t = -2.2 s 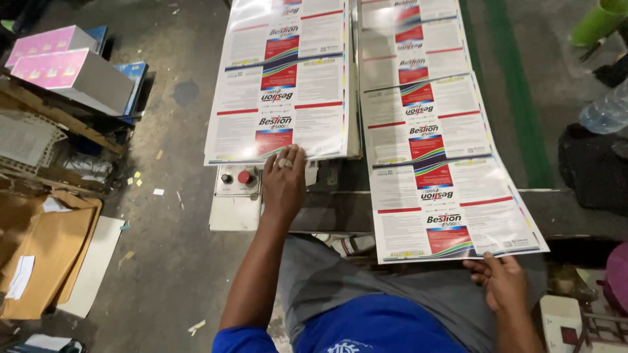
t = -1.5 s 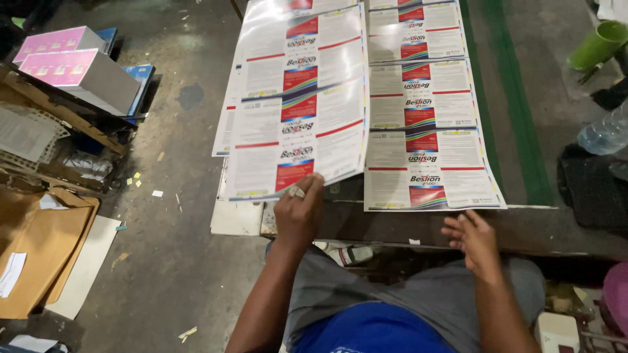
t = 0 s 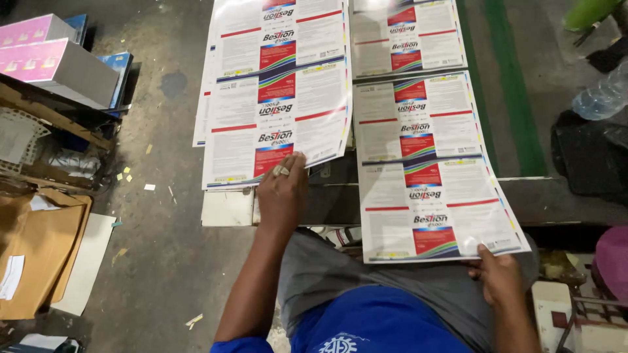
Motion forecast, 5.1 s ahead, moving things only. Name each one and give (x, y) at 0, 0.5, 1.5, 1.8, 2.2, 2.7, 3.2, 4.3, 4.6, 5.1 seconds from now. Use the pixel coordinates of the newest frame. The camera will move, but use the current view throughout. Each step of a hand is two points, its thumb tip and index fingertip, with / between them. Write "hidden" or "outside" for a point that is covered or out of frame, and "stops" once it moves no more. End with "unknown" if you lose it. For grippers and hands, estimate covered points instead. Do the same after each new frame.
printed label sheet: (419, 160) (392, 20) (392, 20) (392, 20) (392, 20) (392, 20) hidden hidden hidden hidden
printed label sheet: (277, 73) (275, 81) (408, 147) (425, 158) (413, 150) (378, 17) stops
printed label sheet: hidden hidden (259, 50) (267, 58) (278, 72) (285, 84) (330, 116) (419, 158) (409, 133) (401, 95)
printed label sheet: hidden hidden hidden hidden hidden hidden (224, 63) (271, 67) (270, 72) (285, 94)
left hand: (302, 168)/(301, 157) (310, 182)/(309, 166) (308, 163)/(288, 133) (291, 156)/(290, 142) (309, 176)/(308, 164) (334, 193)/(331, 176) (392, 219)/(388, 197) (297, 168)/(296, 155) (300, 168)/(299, 156) (343, 198)/(342, 179)
right hand: (481, 247)/(478, 242) (464, 206)/(467, 199) (491, 241)/(488, 238) (496, 252)/(494, 248) (478, 241)/(475, 236) (463, 210)/(467, 200) (427, 213)/(420, 209) (493, 252)/(492, 243) (476, 211)/(475, 202) (441, 213)/(440, 201)

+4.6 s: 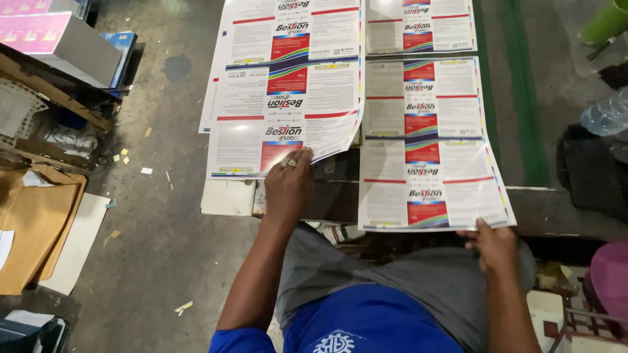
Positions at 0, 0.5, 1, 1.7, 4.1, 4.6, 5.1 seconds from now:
printed label sheet: (421, 137) (419, 99) (419, 99) (419, 99) hidden hidden hidden
printed label sheet: (289, 64) (304, 87) (365, 116) (439, 169) hidden (326, 43) (326, 43)
printed label sheet: hidden hidden (251, 41) (287, 54) hidden (423, 143) (378, 121)
printed label sheet: hidden hidden hidden hidden (120, 116) (123, 156) (231, 165)
left hand: (309, 164)/(309, 152) (351, 198)/(352, 179) (358, 185)/(352, 158) (298, 149)/(298, 138) (290, 151)/(287, 143) (272, 171)/(273, 173) (284, 234)/(279, 223)
right hand: (479, 220)/(478, 211) (444, 220)/(443, 207) (454, 219)/(451, 215) (501, 269)/(499, 261) unknown

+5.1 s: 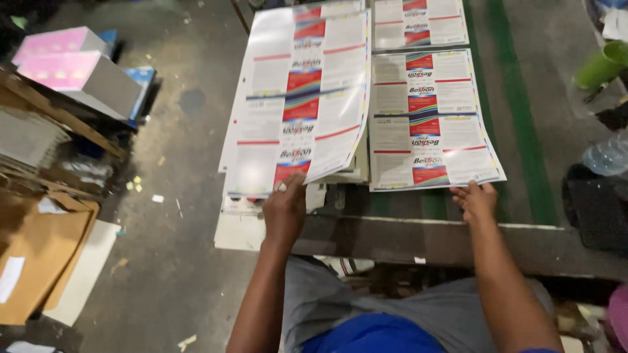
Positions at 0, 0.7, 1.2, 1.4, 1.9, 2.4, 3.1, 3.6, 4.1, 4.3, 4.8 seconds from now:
printed label sheet: (423, 116) (544, 35) (544, 35) (544, 35) (544, 35) (544, 35) hidden hidden hidden hidden hidden
printed label sheet: (302, 94) (438, 143) (575, 157) (575, 123) outside outside stops
printed label sheet: hidden outside outside outside outside outside outside (597, 41) (580, 95) (597, 56) outside
left hand: (301, 188)/(301, 175) (387, 262)/(387, 238) (280, 91)/(265, 86) (280, 88)/(264, 85) (271, 94)/(253, 91) (382, 115)/(374, 67) (368, 106)/(378, 94) (436, 167)/(444, 145) (383, 123)/(385, 91) (377, 117)/(384, 100) (404, 118)/(420, 104)
right hand: (471, 180)/(469, 176) (398, 243)/(391, 235) (505, 279)/(511, 270) (495, 264)/(499, 255) (493, 203)/(491, 198) (499, 176)/(504, 169) (428, 180)/(420, 168) (472, 185)/(473, 175) (496, 192)/(495, 188) (498, 156)/(498, 151) (469, 149)/(466, 141)

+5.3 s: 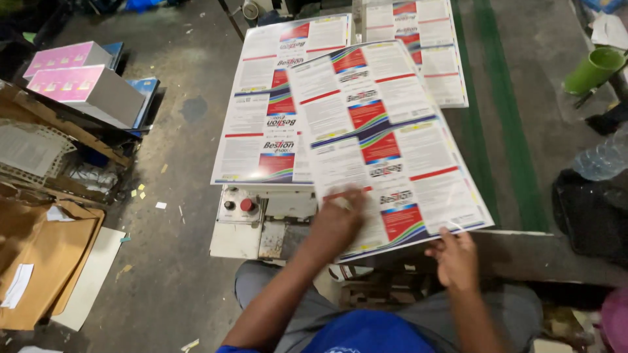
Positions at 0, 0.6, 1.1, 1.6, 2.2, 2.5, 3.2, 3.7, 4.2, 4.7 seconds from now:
printed label sheet: (373, 131) (417, 160) (415, 124) (411, 72) (417, 27) (417, 27) (417, 27) (417, 27) hidden hidden
printed label sheet: (273, 91) (284, 96) (285, 99) (290, 84) (361, 108) (432, 127) (414, 90) (423, 12) stops
printed label sheet: hidden hidden hidden hidden (280, 87) (280, 87) (295, 71) (307, 56) (374, 95) (434, 136)
printed label sheet: hidden hidden hidden hidden hidden hidden hidden hidden (275, 82) (297, 83)
left hand: (358, 217)/(358, 194) (302, 200)/(300, 182) (298, 195)/(297, 185) (291, 191)/(296, 178) (409, 238)/(409, 210) (336, 196)/(322, 168) (308, 191)/(311, 176) (315, 184)/(319, 170) (391, 211)/(392, 188) (320, 189)/(312, 166)
right hand: (443, 230)/(444, 223) (462, 237)/(463, 231) (454, 186)/(455, 181) (444, 127)/(444, 125) (424, 210)/(421, 199) (485, 233)/(485, 228) (454, 161)/(454, 154) (425, 169)/(425, 162) (451, 209)/(451, 201) (493, 229)/(490, 223)

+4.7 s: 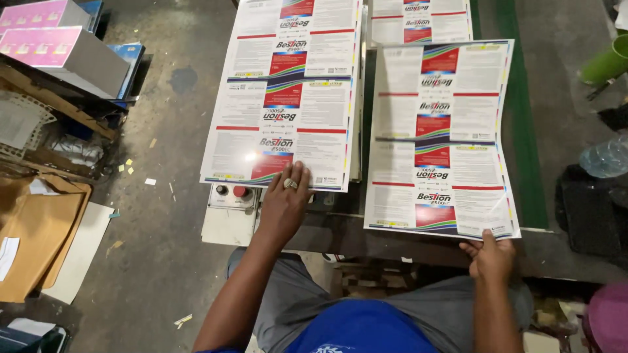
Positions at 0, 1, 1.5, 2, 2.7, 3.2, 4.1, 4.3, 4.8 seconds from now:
printed label sheet: (433, 141) (419, 28) (419, 28) (419, 28) hidden hidden hidden hidden hidden
printed label sheet: (286, 79) (309, 84) (415, 123) (421, 131) (416, 95) (416, 95) (416, 95) (416, 95) hidden
printed label sheet: hidden (227, 83) (227, 83) (289, 82) (319, 131) (405, 165) (415, 154) (431, 142) (431, 142)
printed label sheet: hidden hidden hidden hidden (233, 92) (233, 92) (284, 99) (285, 119) (359, 150)
left hand: (310, 191)/(303, 167) (350, 206)/(359, 183) (348, 192)/(346, 170) (308, 191)/(309, 173) (379, 231)/(383, 206) (327, 191)/(313, 162) (299, 195)/(302, 183) (310, 211)/(312, 197) (374, 240)/(378, 220)
right hand: (487, 229)/(484, 223) (400, 201)/(397, 187) (468, 228)/(467, 220) (468, 202)/(467, 197) (402, 230)/(397, 210) (481, 249)/(481, 238) (466, 184)/(466, 178) (451, 204)/(452, 195) (439, 241)/(435, 230)

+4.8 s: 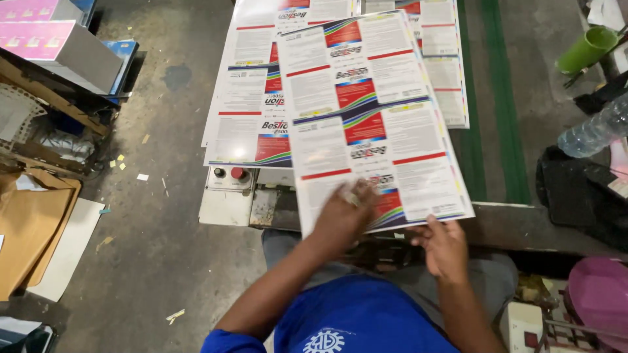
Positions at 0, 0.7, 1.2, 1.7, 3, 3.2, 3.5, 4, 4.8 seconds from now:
printed label sheet: (360, 111) (420, 163) (415, 114) (411, 16) (411, 16) (411, 16) (411, 16) (411, 16) hidden
printed label sheet: (257, 69) (293, 64) (294, 76) (341, 109) (418, 138) (417, 124) (414, 90) (421, 60) (421, 60)
printed label sheet: hidden hidden hidden (245, 60) (295, 70) (295, 72) (293, 74) (330, 102) (434, 164)
printed label sheet: hidden hidden hidden hidden hidden hidden hidden (245, 58) (286, 68)
left hand: (370, 210)/(374, 191) (301, 167)/(302, 154) (302, 168)/(304, 158) (390, 234)/(396, 211) (304, 168)/(303, 155) (302, 169)/(303, 158) (306, 170)/(307, 158) (385, 214)/(390, 190) (301, 167)/(303, 149)
right hand: (431, 217)/(428, 208) (470, 253)/(467, 247) (456, 187)/(453, 185) (409, 213)/(401, 206) (462, 212)/(462, 206) (459, 190)/(460, 184) (453, 154)/(451, 152) (406, 200)/(399, 193) (491, 260)/(487, 259)

